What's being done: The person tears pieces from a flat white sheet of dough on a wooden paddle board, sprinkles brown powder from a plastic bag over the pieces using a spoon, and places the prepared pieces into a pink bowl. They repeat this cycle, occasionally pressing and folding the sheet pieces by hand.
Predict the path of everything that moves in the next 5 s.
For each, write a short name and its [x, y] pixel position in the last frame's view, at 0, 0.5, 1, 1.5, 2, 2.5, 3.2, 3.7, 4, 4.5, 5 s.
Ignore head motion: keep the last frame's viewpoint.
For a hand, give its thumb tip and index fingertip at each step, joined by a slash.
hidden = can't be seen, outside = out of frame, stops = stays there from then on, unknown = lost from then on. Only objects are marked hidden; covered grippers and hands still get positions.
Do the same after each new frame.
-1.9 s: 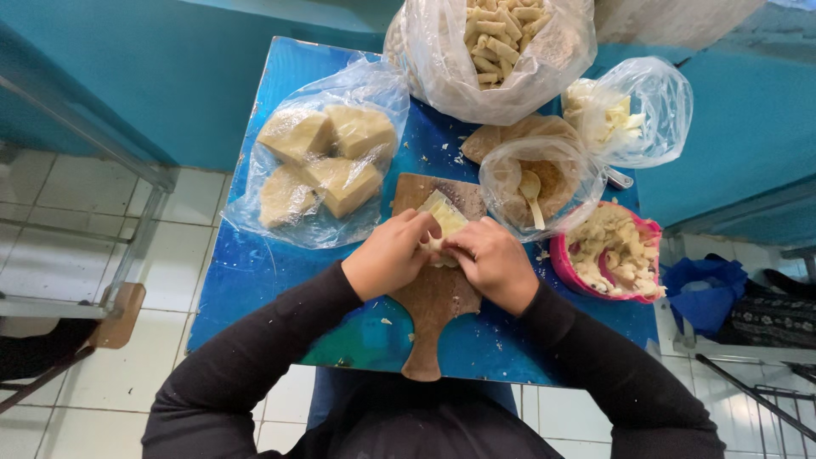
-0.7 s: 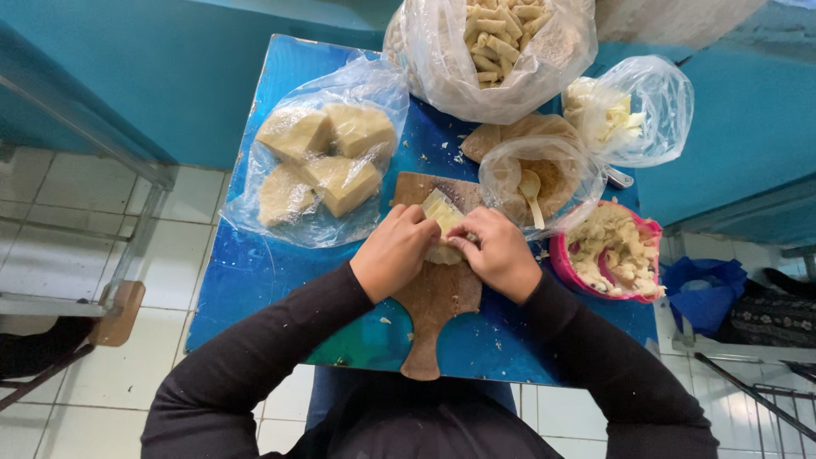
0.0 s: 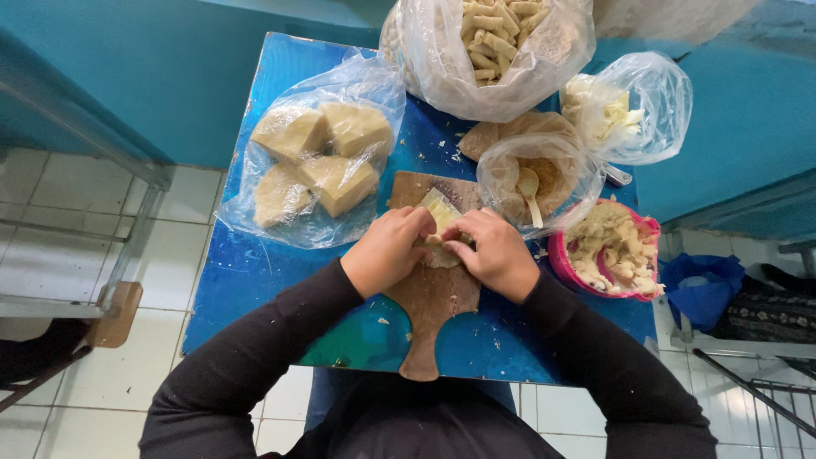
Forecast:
white plastic spoon: [530, 194] [530, 194] [530, 194] [530, 194] [530, 194] [574, 210] [584, 200] [585, 220] [604, 225] [511, 284] [505, 295]
thin pale dough wrapper: [439, 222] [434, 206] [458, 247] [546, 197] hidden hidden hidden hidden hidden hidden hidden
left hand: [429, 250]/[429, 230] [426, 225]/[426, 223] [438, 259]/[441, 253] [444, 284]/[422, 257] [448, 302]/[430, 279] [460, 300]/[445, 292] [467, 316]/[452, 303] [463, 321]/[451, 311] [459, 319]/[449, 309] [451, 314]/[439, 302] [459, 313]/[453, 304]
right hand: [450, 245]/[451, 237] [446, 224]/[442, 217] [475, 270]/[462, 258] [553, 216]/[548, 208] [606, 240]/[602, 232] [604, 248]/[604, 233] [620, 222]/[616, 211] [634, 227]/[627, 225] [668, 237]/[657, 236] [565, 301]/[554, 293] [565, 332]/[552, 321]

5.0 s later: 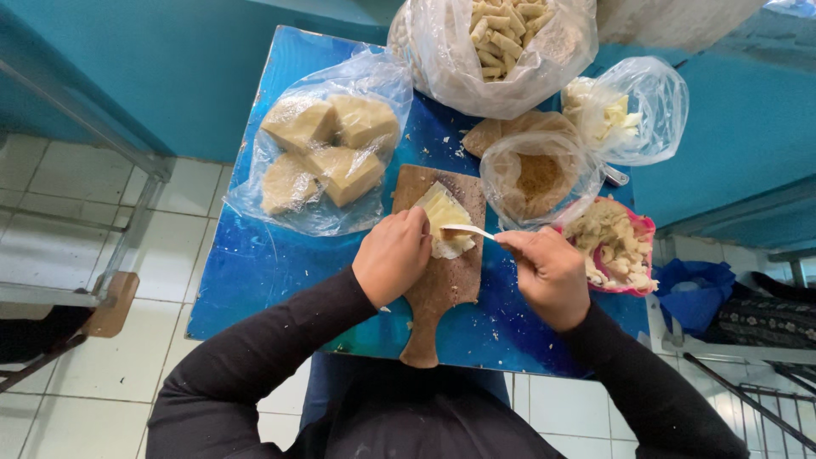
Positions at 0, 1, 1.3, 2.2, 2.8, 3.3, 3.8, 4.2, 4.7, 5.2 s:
white plastic spoon: [471, 229] [518, 197] [533, 187] stops
left hand: [426, 238]/[421, 230] [443, 235]/[452, 216] [443, 233]/[447, 213] [441, 229]/[454, 212] [431, 236]/[445, 228] [442, 229]/[441, 223] [435, 226]/[443, 222] [435, 222]/[437, 219] [431, 223]/[439, 214] [430, 216]/[432, 209]
right hand: [515, 248]/[503, 235] [512, 220]/[505, 209] [489, 229]/[491, 224] [471, 224]/[470, 212] [466, 242]/[458, 229] [460, 230]/[466, 226] [466, 226]/[459, 217] [455, 218]/[457, 216] [457, 223]/[454, 216] [452, 215]/[453, 209]

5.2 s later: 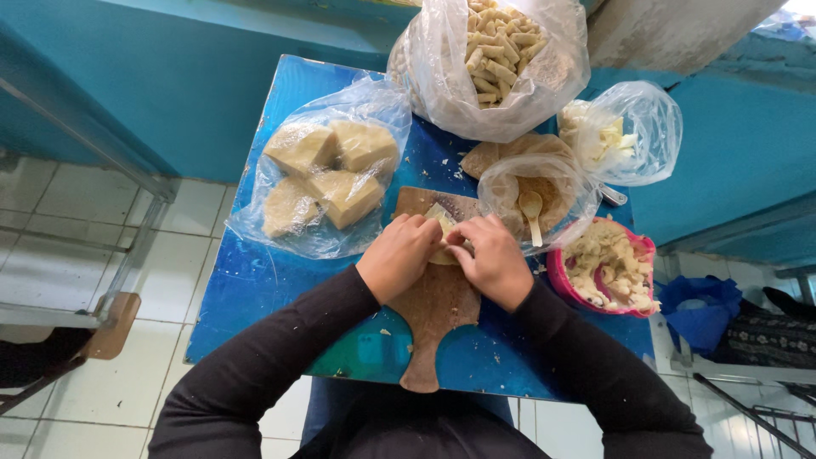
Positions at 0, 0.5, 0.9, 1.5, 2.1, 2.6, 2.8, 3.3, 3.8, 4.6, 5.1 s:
white plastic spoon: [533, 214] [533, 214] [533, 214] [533, 214] [550, 199] [552, 206] [565, 207] [484, 282] [468, 304] [471, 300] [546, 216]
thin pale dough wrapper: [442, 233] [439, 230] [506, 160] hidden hidden hidden hidden hidden hidden hidden hidden
thin pale dough wrapper: hidden hidden [446, 239] [456, 247] [453, 279] [448, 286] [446, 289] [446, 289] [446, 289] [446, 289] [456, 290]
left hand: [431, 247]/[433, 240] [421, 234]/[407, 228] [424, 238]/[417, 233] [448, 232]/[454, 205] [434, 279]/[439, 238] [423, 293]/[437, 247] [426, 294]/[424, 278] [424, 309]/[413, 301] [425, 309]/[418, 304] [429, 307]/[428, 289] [449, 300]/[450, 284]
right hand: [452, 246]/[454, 240] [454, 245]/[444, 233] [516, 174]/[506, 165] [540, 251]/[526, 212] [562, 199]/[559, 195] [581, 199]/[578, 202] [602, 202]/[594, 205] [519, 283]/[509, 280] [515, 343]/[490, 325] [520, 341]/[493, 323] [555, 239]/[556, 231]

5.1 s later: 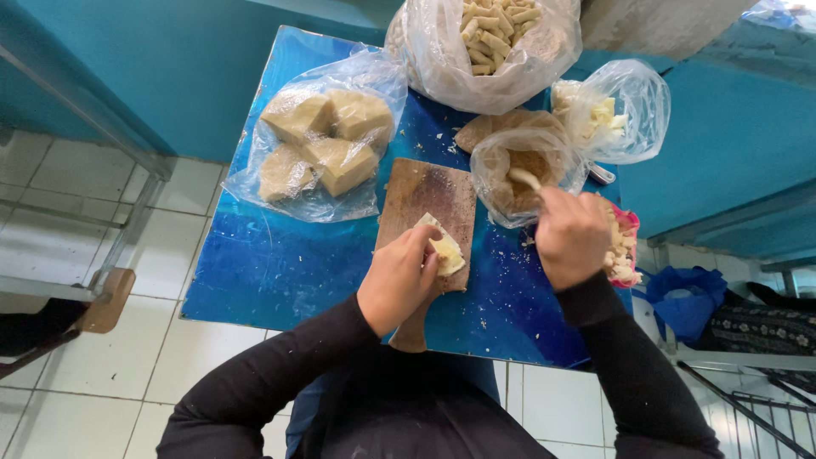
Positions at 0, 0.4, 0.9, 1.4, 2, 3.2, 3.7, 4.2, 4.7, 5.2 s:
thin pale dough wrapper: [442, 247] [440, 245] [436, 245] [433, 240] [434, 232] [434, 227] [432, 225] [430, 223] [432, 223] [429, 216]
left hand: [434, 254]/[436, 238] [433, 256]/[440, 239] [428, 262]/[434, 240] [426, 272]/[432, 260] [433, 257]/[431, 253] [420, 240]/[426, 237] [414, 243]/[422, 238] [412, 246]/[419, 237] [411, 244]/[418, 234] [412, 237]/[418, 203]
right hand: [537, 199]/[538, 190] [461, 264]/[470, 257] [453, 258]/[458, 245] [457, 273]/[445, 258] [447, 253]/[456, 253] [448, 240]/[449, 234] [448, 235]/[446, 231] [441, 235]/[444, 232] [445, 232]/[443, 226] [449, 223]/[434, 205]

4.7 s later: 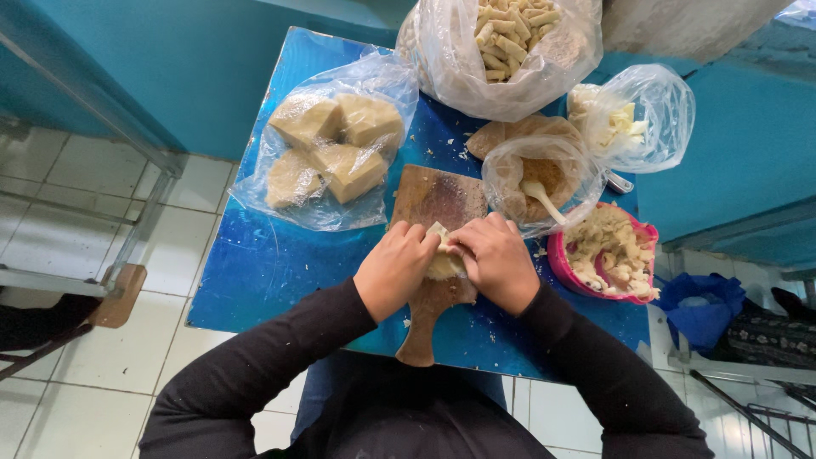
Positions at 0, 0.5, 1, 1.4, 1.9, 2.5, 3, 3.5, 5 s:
white plastic spoon: [541, 198] [541, 198] [550, 207] [550, 186] [549, 182] [549, 181] [553, 182] [536, 200] [546, 197]
thin pale dough wrapper: [441, 238] [438, 233] [503, 197] hidden hidden hidden hidden hidden hidden
left hand: [419, 261]/[426, 251] [420, 255]/[427, 220] [480, 204]/[484, 192] [550, 79]/[550, 20] [428, 258]/[400, 249] [420, 251]/[419, 235] [419, 254]/[413, 250] [424, 261]/[419, 257] [419, 270]/[419, 259]
right hand: [454, 250]/[453, 244] [459, 241]/[444, 222] [535, 226]/[545, 202] [561, 205]/[562, 193] [570, 179]/[569, 179] [568, 173]/[569, 172] [587, 171]/[579, 171] [586, 188]/[573, 190] [542, 230]/[548, 207]

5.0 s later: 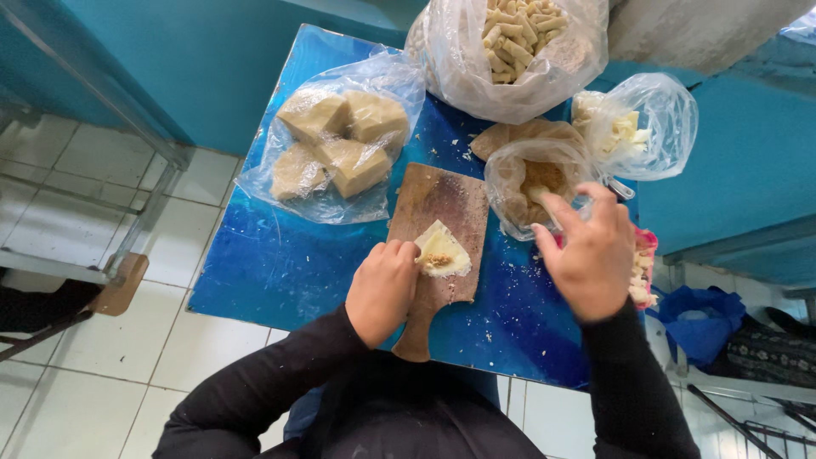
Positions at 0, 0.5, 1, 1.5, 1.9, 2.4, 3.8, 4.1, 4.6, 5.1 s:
left hand: [416, 268]/[415, 257] [430, 265]/[425, 259] [424, 263]/[434, 245] [421, 262]/[429, 254] [425, 253]/[416, 249] [414, 257]/[411, 248] [425, 267]/[431, 258] [414, 267]/[417, 259] [430, 280]/[431, 265] [421, 266]/[433, 251]
right hand: [540, 232]/[547, 210] [463, 264]/[470, 261] [456, 264]/[457, 256] [452, 262]/[453, 248] [447, 268]/[443, 258] [455, 263]/[449, 253] [446, 258]/[446, 253] [449, 255]/[450, 253] stops

